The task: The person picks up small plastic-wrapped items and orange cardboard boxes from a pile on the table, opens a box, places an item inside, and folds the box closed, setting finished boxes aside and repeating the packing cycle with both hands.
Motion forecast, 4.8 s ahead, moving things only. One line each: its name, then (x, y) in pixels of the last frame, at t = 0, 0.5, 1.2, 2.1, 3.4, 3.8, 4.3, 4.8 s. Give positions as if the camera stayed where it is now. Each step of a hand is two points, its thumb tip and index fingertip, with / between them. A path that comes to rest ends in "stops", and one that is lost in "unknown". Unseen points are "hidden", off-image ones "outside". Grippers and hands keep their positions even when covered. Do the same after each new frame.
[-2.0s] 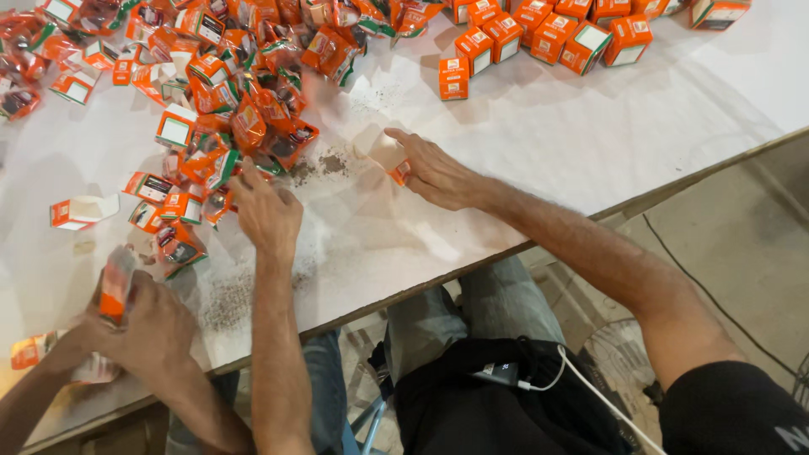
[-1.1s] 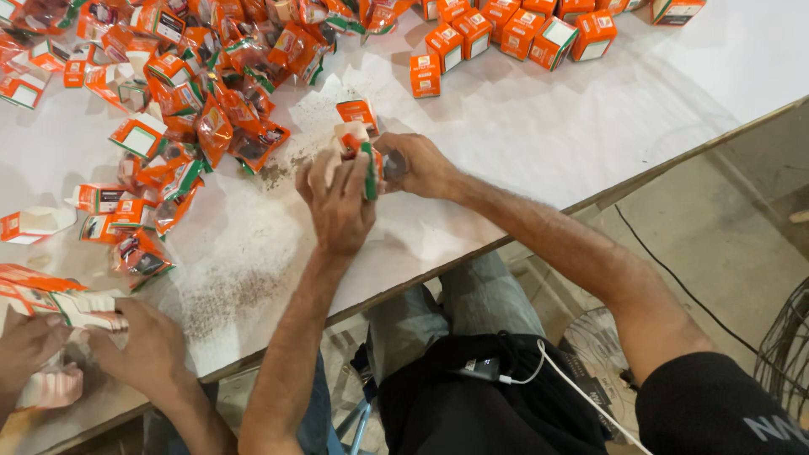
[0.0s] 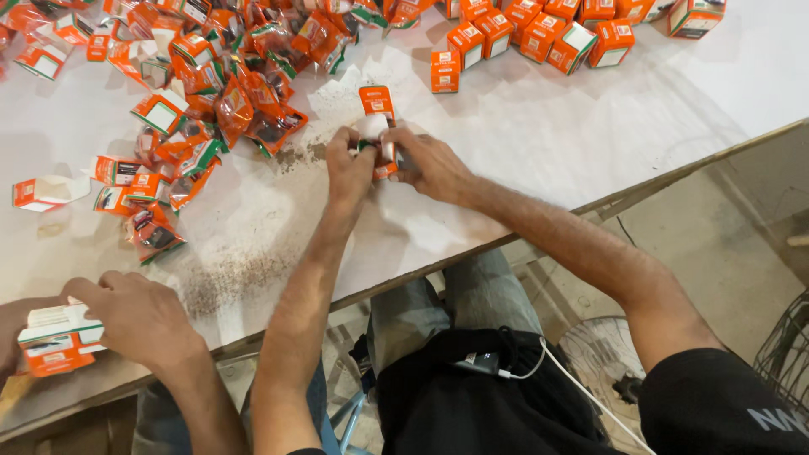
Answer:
orange cardboard box: (382, 152) (383, 158) (395, 157) (512, 63) stops
orange cardboard box: (377, 102) (377, 102) (377, 102) (404, 123) (398, 149) (390, 153) (388, 153) (393, 147)
orange and green plastic packet: (274, 128) (274, 128) (274, 128) (274, 128) (388, 148) (379, 146) hidden hidden
left hand: (373, 141)/(370, 139) (379, 143)/(379, 134) (386, 171)/(386, 161) (387, 132)/(374, 103) (391, 151)/(384, 139) (385, 140)/(379, 125) (377, 140)/(375, 139) (390, 159)/(387, 143)
right hand: (393, 179)/(386, 134) (395, 182)/(389, 150) (393, 179)/(398, 139) (406, 136)/(389, 116) (393, 178)/(388, 140) (396, 173)/(394, 128) (396, 169)/(387, 138) (395, 171)/(395, 109)

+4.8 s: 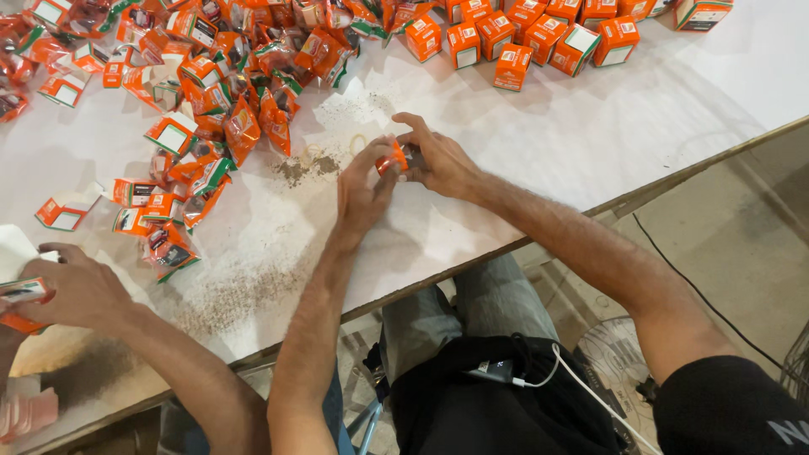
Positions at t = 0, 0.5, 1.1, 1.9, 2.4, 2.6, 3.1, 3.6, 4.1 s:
orange cardboard box: (397, 157) (402, 161) (479, 62) stops
orange cardboard box: hidden hidden (311, 131) (394, 164) (407, 165) (401, 165) (388, 165) (388, 166) (394, 169)
orange and green plastic packet: (276, 125) (276, 125) (298, 143) (324, 164) (388, 161) (389, 164) hidden hidden hidden
left hand: (394, 169)/(391, 153) (394, 171)/(391, 161) (327, 123)/(307, 112) (321, 167)/(319, 145) (394, 177)/(386, 154) (388, 174)/(381, 159) (383, 152)/(379, 146) (384, 155)/(381, 150) (380, 166)/(382, 155)
right hand: (400, 180)/(397, 119) (411, 172)/(390, 118) (398, 169)/(387, 139) (396, 184)/(389, 147) (399, 188)/(389, 152) (397, 189)/(388, 150) (403, 187)/(389, 137) (409, 185)/(395, 156) (400, 185)/(402, 150)

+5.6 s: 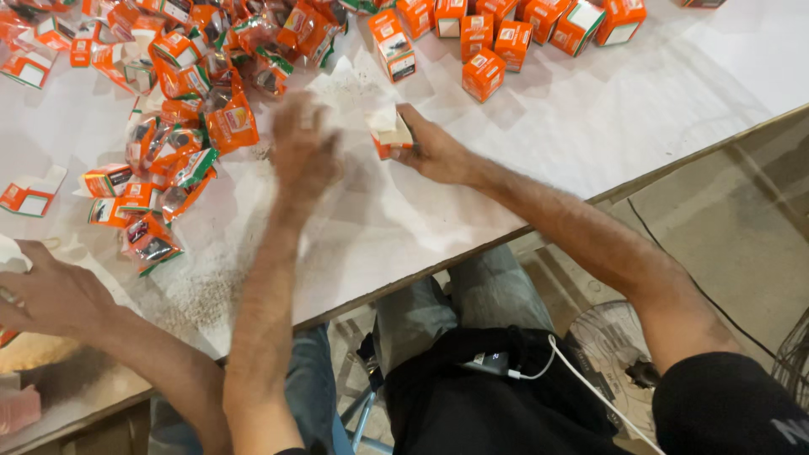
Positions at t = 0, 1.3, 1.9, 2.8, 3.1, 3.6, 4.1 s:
orange cardboard box: (392, 134) (386, 145) (381, 147) (385, 145) (389, 145) (387, 155) (387, 157)
orange and green plastic packet: (231, 123) (375, 144) hidden hidden hidden hidden hidden
left hand: (333, 120)/(322, 96) (381, 139)/(366, 127) (375, 137)/(376, 125) (382, 153)/(378, 140) (388, 164)/(385, 154) (372, 156)/(376, 144) (375, 153)/(374, 146)
right hand: (388, 154)/(387, 117) (388, 176)/(382, 137) (393, 169)/(382, 132) (388, 168)/(400, 126) (386, 170)/(395, 123) (386, 179)/(377, 118) (389, 181)/(373, 111)

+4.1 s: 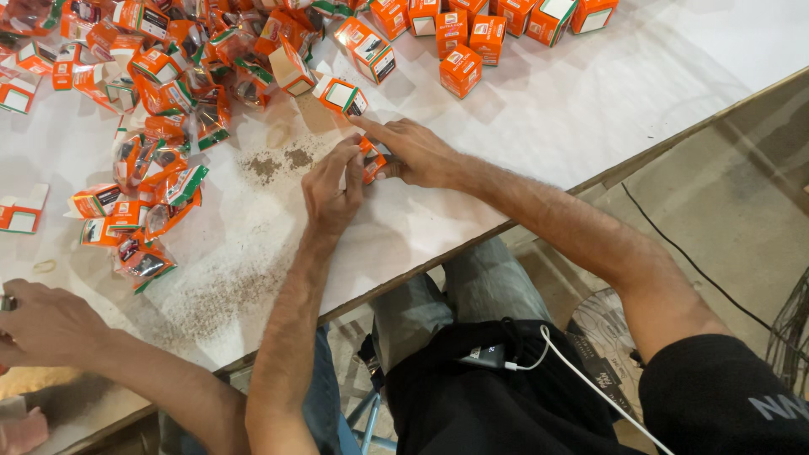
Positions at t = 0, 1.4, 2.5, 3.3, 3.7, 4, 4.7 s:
orange cardboard box: (460, 71) (460, 71) (460, 71) (460, 71) (460, 71) (460, 71) (473, 51)
orange cardboard box: (372, 159) (490, 65) (490, 65) (490, 65) (490, 65) (490, 65) (515, 61)
orange cardboard box: (341, 97) (361, 139) (379, 144) (368, 151) (371, 144) (373, 143) (430, 54)
orange cardboard box: (292, 70) (292, 70) (292, 70) (292, 70) (292, 70) (292, 70) (346, 124)
orange and green plastic packet: (211, 119) (224, 123) (369, 142) hidden hidden hidden hidden
left hand: (359, 155)/(358, 149) (252, 134)/(233, 93) (372, 138)/(370, 132) (350, 140)/(354, 139) (370, 156)/(363, 134) (370, 154)/(364, 144) (364, 151)/(311, 109)
right hand: (376, 182)/(355, 114) (371, 166)/(365, 118) (377, 173)/(372, 133) (379, 170)/(365, 137) (374, 167)/(376, 124) (374, 169)/(374, 125) (429, 74)/(416, 38)

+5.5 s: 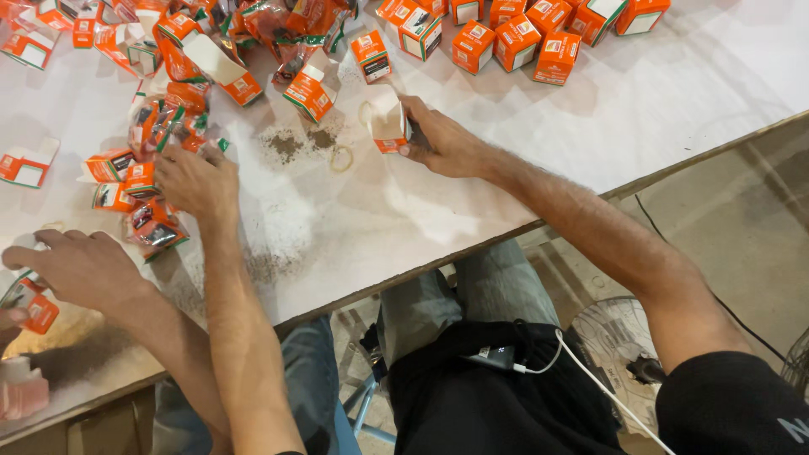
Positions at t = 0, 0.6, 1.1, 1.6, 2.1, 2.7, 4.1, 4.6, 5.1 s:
orange cardboard box: (391, 125) (388, 132) (390, 143) (401, 143) (401, 138) (392, 132) (389, 144) (388, 138) (380, 143)
orange and green plastic packet: (202, 147) (289, 120) (311, 125) (387, 133) (389, 133) (382, 128) hidden hidden hidden
orange and green plastic packet: hidden (250, 115) (286, 119) stops
orange and green plastic packet: (183, 190) (227, 174) stops
left hand: (206, 138)/(159, 133) (318, 148)/(284, 123) (306, 146)/(291, 108) (391, 151)/(380, 118) (387, 129)/(381, 118) (380, 123)/(358, 111) (379, 120)/(365, 118) (377, 133)/(371, 131) (371, 129)/(357, 112)
right hand: (401, 152)/(396, 101) (401, 156)/(393, 106) (401, 165)/(387, 119) (406, 161)/(390, 120) (398, 160)/(386, 118) (400, 155)/(390, 101) (402, 159)/(388, 122) (392, 163)/(382, 132) (397, 163)/(379, 128)

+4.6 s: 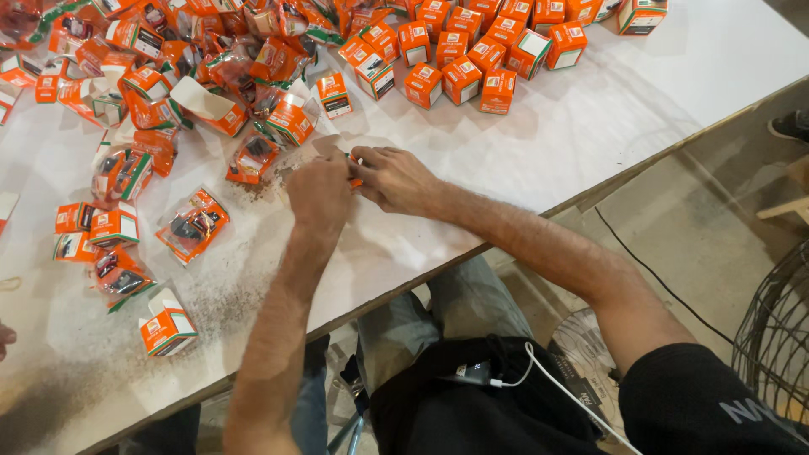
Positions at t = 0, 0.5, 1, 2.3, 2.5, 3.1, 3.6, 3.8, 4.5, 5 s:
orange cardboard box: (353, 172) (346, 177) (354, 170) (388, 82) stops
orange cardboard box: (291, 120) (291, 120) (291, 120) (361, 157) (356, 162) (368, 167) (359, 169) (353, 173) (354, 171) (362, 171)
orange and green plastic packet: (253, 158) (253, 158) (253, 158) (252, 152) (261, 140) (350, 161) (347, 164) (344, 165) hidden hidden
left hand: (343, 168)/(336, 166) (336, 164)/(322, 150) (348, 183)/(346, 167) (306, 143)/(293, 130) (281, 152)/(260, 126) (353, 177)/(345, 159) (350, 163)/(331, 149) (347, 157)/(339, 155) (349, 172)/(347, 154) (358, 188)/(352, 178)
right hand: (359, 195)/(346, 167) (363, 194)/(343, 163) (364, 189)/(366, 156) (362, 174)/(360, 132) (362, 185)/(350, 142) (364, 196)/(352, 158) (364, 198)/(354, 154) (365, 192)/(357, 150) stops

